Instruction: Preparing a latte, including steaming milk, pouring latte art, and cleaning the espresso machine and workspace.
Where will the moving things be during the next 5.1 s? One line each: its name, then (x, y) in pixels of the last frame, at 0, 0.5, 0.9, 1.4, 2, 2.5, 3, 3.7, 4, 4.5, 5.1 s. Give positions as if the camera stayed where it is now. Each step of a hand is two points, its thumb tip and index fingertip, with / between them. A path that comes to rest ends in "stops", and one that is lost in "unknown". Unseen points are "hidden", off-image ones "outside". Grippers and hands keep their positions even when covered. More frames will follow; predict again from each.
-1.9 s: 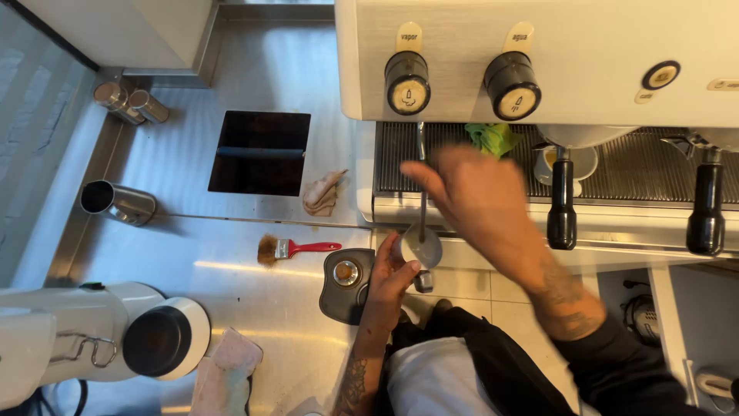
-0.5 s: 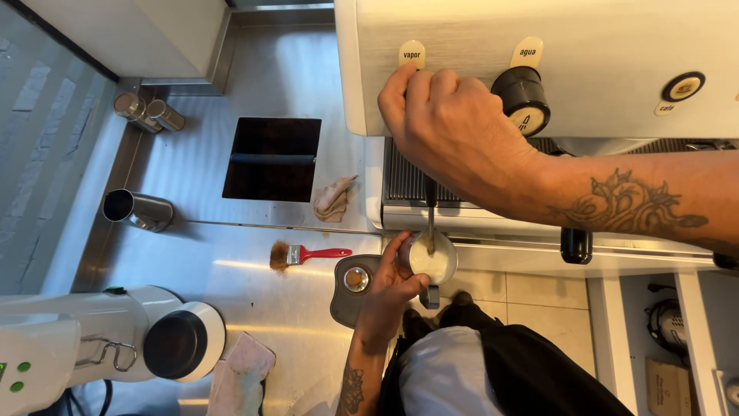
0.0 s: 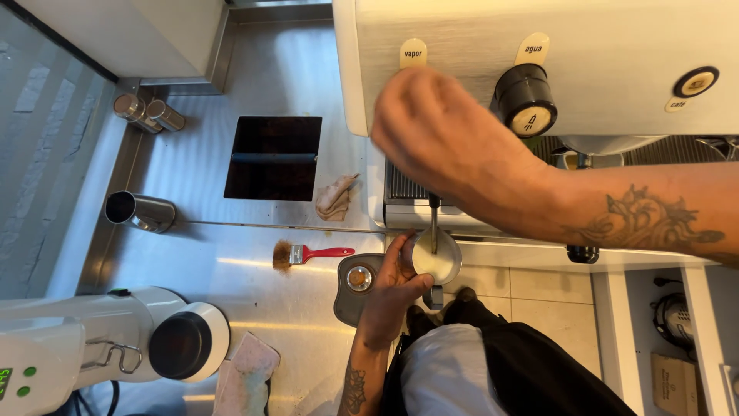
black steam knob: hidden (411, 86) (412, 89) (412, 109) (412, 109) (412, 109) (412, 109) (405, 110) stops
right hand: (436, 133)/(401, 89) (443, 148)/(379, 95) (437, 128)/(394, 68) (475, 224)/(438, 234) (462, 241)/(437, 253) (461, 242)/(436, 252) (463, 242)/(430, 248) (426, 156)/(384, 118) (423, 157)/(383, 116) (421, 156)/(382, 117) (392, 124)/(409, 98)

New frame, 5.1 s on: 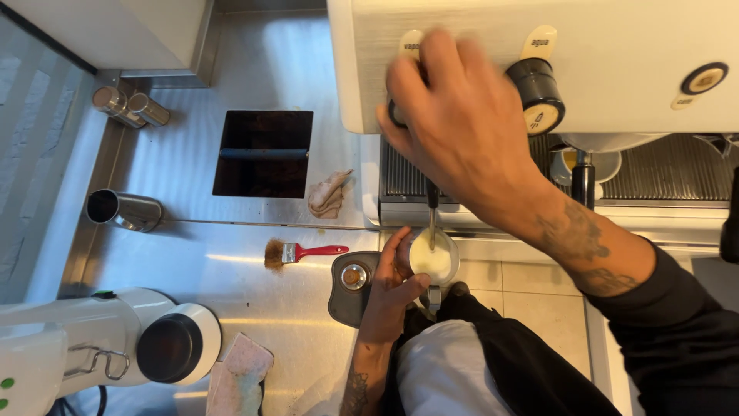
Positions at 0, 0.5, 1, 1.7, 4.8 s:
small steel milk pitcher: (432, 257) (431, 253) (419, 260) (435, 317) outside
white coffee cup: (589, 164) (589, 164) (589, 164) (589, 164) outside
green cloth: (504, 143) (504, 143) (460, 216) (428, 164) hidden
left hand: (424, 281)/(409, 230) (421, 274)/(408, 227) (414, 279)/(394, 243) (437, 354)/(406, 283) (686, 359)/(670, 356)
right hand: (392, 109)/(410, 81) (470, 177)/(470, 176) (471, 230)/(470, 201) (479, 300)/(477, 308) outside

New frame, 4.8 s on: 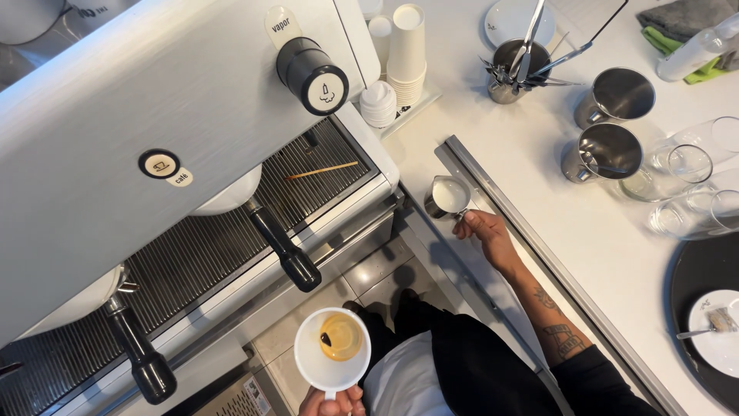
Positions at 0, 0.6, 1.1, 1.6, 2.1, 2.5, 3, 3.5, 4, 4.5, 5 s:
small steel milk pitcher: (447, 198) (445, 198) (448, 195) (446, 194) (447, 193) (446, 198) (443, 198) (452, 219) (450, 208) (444, 204) (445, 201)
white coffee cup: (333, 348) (343, 337) (348, 334) (354, 325) (360, 320) (366, 319) (368, 318) (372, 316) (372, 320) (370, 324) (368, 325)
left hand: (324, 401)/(347, 380) (336, 385)/(353, 401) (337, 386)/(359, 392) (340, 378)/(357, 391) (344, 370)/(357, 386) (348, 369)/(364, 384) (350, 371)/(369, 378) (353, 367)/(373, 376) (352, 374)/(373, 383) stops
right hand: (471, 213)/(466, 234) (471, 212)/(465, 234) (473, 209)/(465, 231) (473, 208)/(465, 229) (470, 209)/(465, 230) (468, 213)/(464, 235) (465, 213)/(457, 225) (476, 232)/(470, 245) (472, 222)/(468, 238) (464, 217)/(459, 231) (467, 217)/(459, 229)

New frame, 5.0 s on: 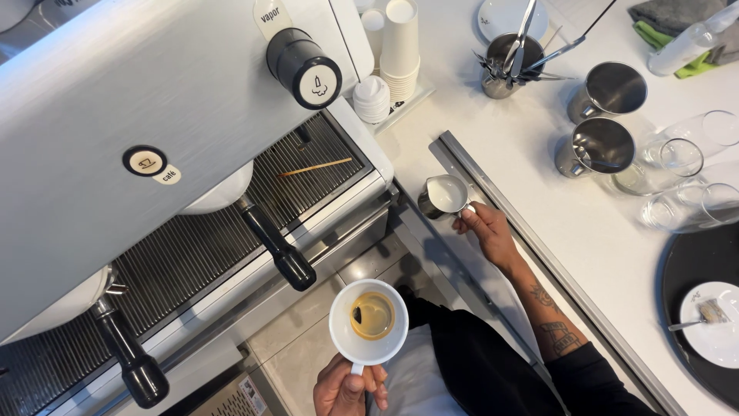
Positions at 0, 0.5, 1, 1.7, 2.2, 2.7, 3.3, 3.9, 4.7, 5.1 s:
small steel milk pitcher: (443, 196) (454, 203) (478, 257) (497, 294) (518, 289) (525, 303) (534, 319) (545, 294) (560, 290) (557, 292)
white coffee cup: (368, 321) (377, 306) (393, 297) (407, 305) (415, 312) (420, 310) (419, 314) (425, 320) stops
left hand: (350, 376)/(371, 384) (367, 362)/(388, 363) (410, 354)/(411, 353) (439, 374)/(425, 353) (445, 382)/(432, 361) (448, 382)/(434, 354) (448, 391)/(437, 361) (454, 405)/(445, 364) (455, 414)/(445, 392) (454, 413)/(442, 392)
right hand: (465, 212)/(458, 224) (483, 220)/(482, 228) (529, 261)/(538, 240) (553, 315)/(557, 284) (588, 313)/(578, 280) unknown

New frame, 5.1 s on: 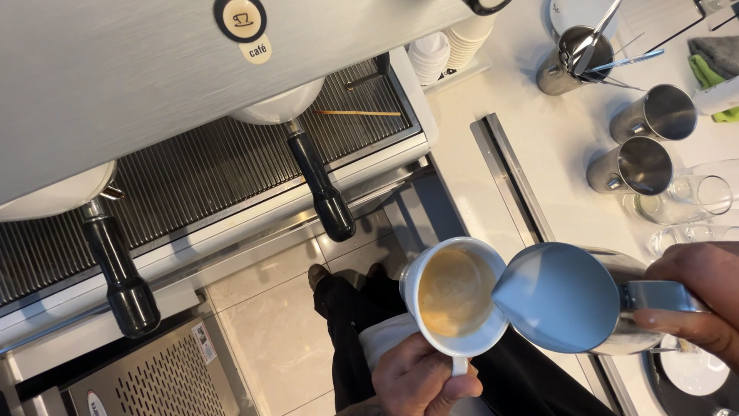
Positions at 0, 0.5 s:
right hand: (659, 309)/(641, 289) (635, 323)/(633, 289)

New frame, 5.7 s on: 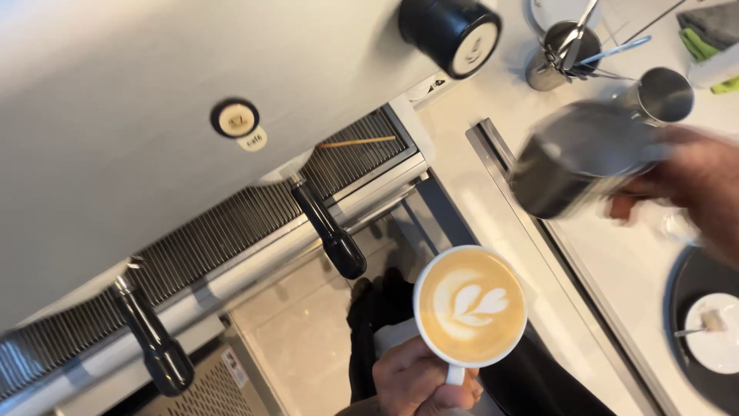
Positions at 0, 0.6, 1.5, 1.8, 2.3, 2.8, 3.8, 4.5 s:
small steel milk pitcher: (577, 156) (466, 168) (466, 181) stops
white coffee cup: (470, 306) (419, 339) outside outside outside outside outside outside
metal teaspoon: (696, 332) (696, 332) (696, 332) (696, 332) (696, 332) (689, 340) (691, 337) (718, 337)
left hand: (469, 401)/(465, 374) outside/(396, 399) outside outside (697, 379)/(679, 356) (668, 342)/(643, 342) (673, 345)/(647, 350) (573, 358)/(556, 364)
right hand: (663, 156)/(635, 183) (487, 184)/(486, 185) outside outside outside (719, 400)/outside (705, 369)/outside (670, 398)/(652, 396)

